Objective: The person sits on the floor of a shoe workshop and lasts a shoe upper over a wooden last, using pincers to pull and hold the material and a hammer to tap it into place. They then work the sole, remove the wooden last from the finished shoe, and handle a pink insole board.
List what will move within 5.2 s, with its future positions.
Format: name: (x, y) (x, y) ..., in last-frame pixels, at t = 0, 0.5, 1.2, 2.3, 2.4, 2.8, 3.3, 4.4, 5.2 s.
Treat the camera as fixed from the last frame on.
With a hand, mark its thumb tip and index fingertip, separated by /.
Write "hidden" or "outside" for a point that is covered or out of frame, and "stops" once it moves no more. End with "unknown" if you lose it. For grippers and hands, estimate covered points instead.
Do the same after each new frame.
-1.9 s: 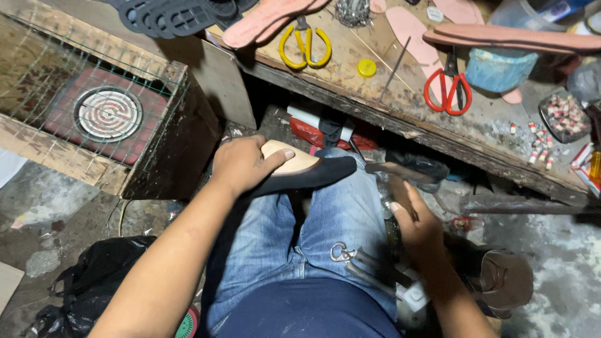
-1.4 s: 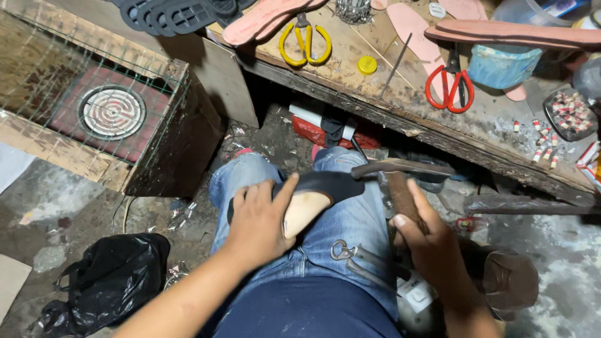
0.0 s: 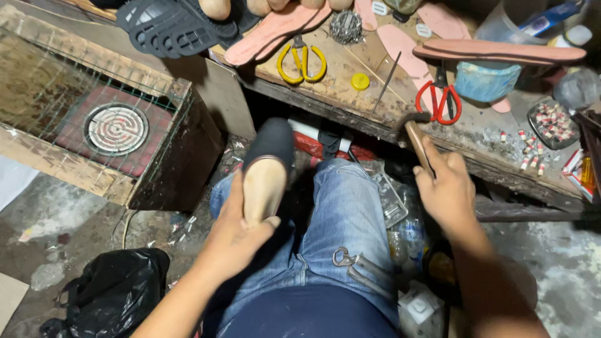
black shoe on a wooden last: (266, 178) (247, 219) (253, 215) (255, 227) (255, 227) (255, 227) (259, 232) (302, 225) (320, 214)
wooden-handled hammer: (422, 150) (417, 119) hidden (426, 122) stops
black strap with brown edges: hidden hidden hidden (248, 184) (250, 191) (253, 208) (259, 216) (305, 233) (321, 231)
left hand: (269, 225)/(234, 175) (255, 247)/(216, 211) (270, 237)/(236, 202) (190, 168)/(207, 172) (193, 179)/(210, 184) (217, 220)/(231, 227) (235, 229)/(249, 238) (264, 224)/(287, 227) (288, 231)/(287, 195)
right hand: (417, 172)/(426, 140) (412, 135)/(420, 108) outside (321, 197)/(323, 206) (322, 197)/(322, 208) (291, 221)/(290, 231) (285, 237)/(282, 242) (321, 231)/(309, 229) (352, 212)/(336, 210)

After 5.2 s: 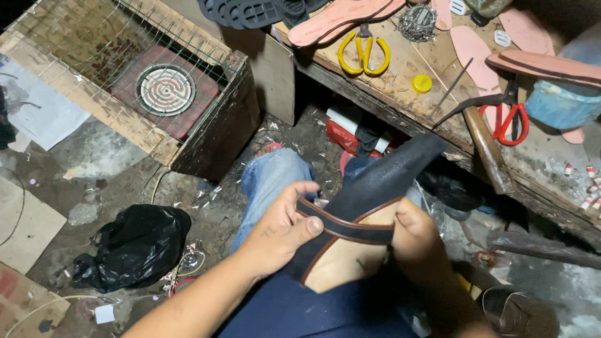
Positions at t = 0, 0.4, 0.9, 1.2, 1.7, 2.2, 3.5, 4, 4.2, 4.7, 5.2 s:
black shoe on a wooden last: (359, 216) (331, 193) stops
black strap with brown edges: (349, 230) hidden hidden hidden hidden hidden hidden hidden hidden (317, 184) (319, 185)
left hand: (322, 225)/(323, 187) (326, 221)/(327, 164) (329, 222)/(315, 164) (329, 223)/(321, 172) (329, 220)/(322, 175) (329, 220)/(321, 179) (318, 208)/(312, 200) (318, 208)/(315, 199) (319, 207)/(314, 198) (319, 207)/(314, 177) (316, 200)/(323, 177)
right hand: (383, 217)/(366, 211) (338, 231)/(327, 222) (331, 179)/(329, 172) (331, 184)/(328, 177) (340, 187)/(333, 179) (343, 192)/(332, 181) (339, 198)/(325, 191) (339, 199)/(325, 191) (339, 199)/(325, 191) (331, 216)/(326, 192) (324, 207)/(326, 197)

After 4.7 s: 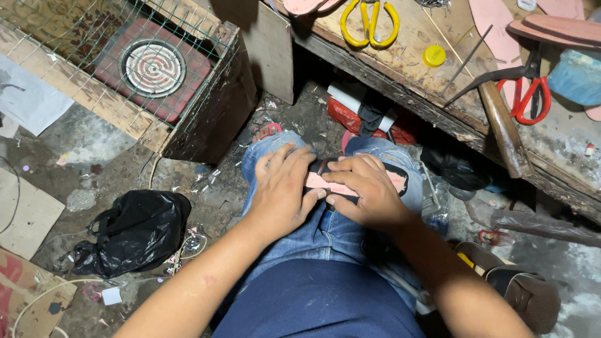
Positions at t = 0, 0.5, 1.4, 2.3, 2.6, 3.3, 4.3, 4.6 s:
black shoe on a wooden last: (332, 181) (334, 182) (335, 167) (335, 175) (345, 176) (338, 168) (342, 165) (310, 178)
wooden-handled hammer: (501, 119) (501, 119) (488, 134) (384, 191) (387, 193) (396, 218) (476, 157) (520, 112)
left hand: (322, 194)/(316, 162) (319, 186)/(325, 163) (329, 195)/(320, 148) (329, 198)/(315, 145) (332, 199)/(329, 151) (323, 199)/(330, 150) (326, 198)/(329, 147) (283, 162)/(335, 175)
right hand: (334, 202)/(328, 177) (326, 193)/(329, 182) (465, 154)/(481, 139) (381, 211)/(389, 174) (382, 210)/(396, 175) (372, 228)/(381, 201) (457, 178)/(491, 147) (501, 136)/(536, 104)

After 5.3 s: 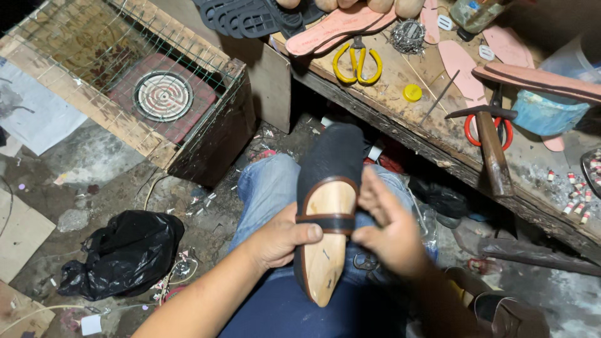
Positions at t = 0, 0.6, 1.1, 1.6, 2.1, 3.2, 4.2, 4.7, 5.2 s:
black shoe on a wooden last: (329, 214) (341, 193) (268, 160) (295, 185) (300, 204) (302, 209) (241, 164) (237, 162) (250, 167)
black strap with brown edges: (329, 223) (348, 217) (286, 190) hidden hidden hidden (265, 189) (259, 189) (271, 195)
metal pincers: (372, 267) (378, 270) (381, 271) (329, 240) (324, 252) (324, 254) (410, 124) (385, 142) (423, 132)
left hand: (315, 230)/(340, 209) (287, 194)/(318, 170) (274, 163)/(258, 123) (289, 179)/(312, 158) (292, 210)/(320, 179) (304, 226)/(325, 186) (235, 154)/(234, 129) (222, 140)/(225, 134) (250, 157)/(247, 143)
right hand: (355, 235)/(370, 173) (361, 239)/(346, 213) (374, 287)/(388, 255) (338, 261)/(315, 236) (336, 263)/(308, 247) (332, 263)/(308, 247) (398, 114)/(393, 115) (385, 131)/(374, 130) (414, 148)/(427, 111)

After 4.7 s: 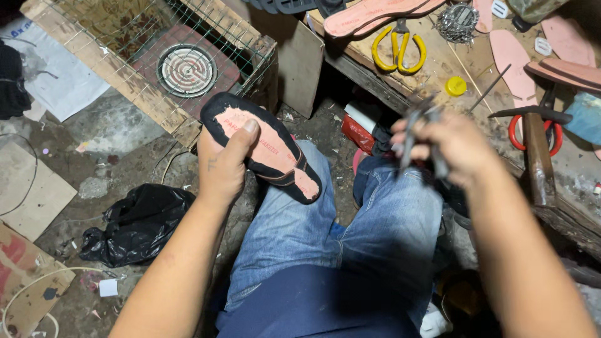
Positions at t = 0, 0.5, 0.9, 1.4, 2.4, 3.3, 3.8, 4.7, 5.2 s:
black shoe on a wooden last: (263, 148) (277, 156) (299, 162) (306, 155) (362, 188) (334, 193) (454, 145) outside outside
black strap with brown edges: (284, 177) (296, 186) hidden hidden (370, 193) (326, 188) (454, 151) outside outside
metal pincers: (421, 139) (462, 130) (499, 97) (506, 107) stops
left hand: (251, 124)/(253, 118) (279, 145)/(276, 130) (311, 163)/(309, 136) (322, 150)/(314, 128) (269, 136)/(322, 136) (286, 139)/(305, 142) (277, 148)/(284, 151) (286, 152)/(288, 146) (285, 152)/(285, 148)
right hand: (419, 126)/(406, 124) (446, 146)/(467, 107) (480, 100)/(511, 72) (394, 166)/(384, 162) (417, 231)/(429, 195) (364, 252)/(372, 201) (495, 218)/(457, 180) outside outside

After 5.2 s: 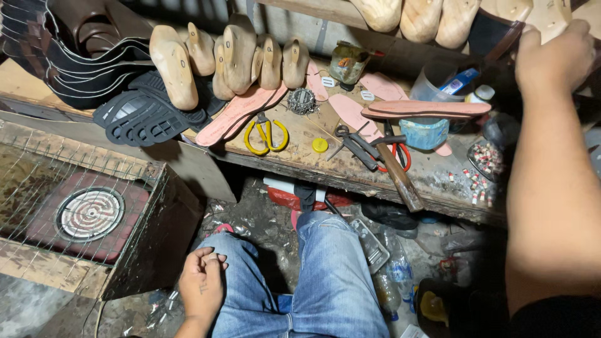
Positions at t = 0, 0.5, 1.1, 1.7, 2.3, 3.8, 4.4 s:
bare wooden shoe last: (549, 21) (544, 47) (389, 204) (303, 258) (275, 277) (282, 286) (273, 271)
pink insole board: (238, 111) (238, 111) (238, 111) (238, 111) (238, 111) (304, 267) (292, 250)
left hand: (213, 250)/(214, 245) (211, 250)/(213, 244) (286, 272)/(282, 243) (284, 290)/(279, 247) (231, 187)/(228, 182) (252, 283)/(250, 264) (252, 282)/(237, 244)
right hand: (526, 17)/(571, 9) (540, 66)/(569, 51) (366, 263)/(355, 224) (351, 244)/(344, 230) (310, 277)/(318, 254) (300, 286)/(297, 242) (293, 270)/(282, 236)

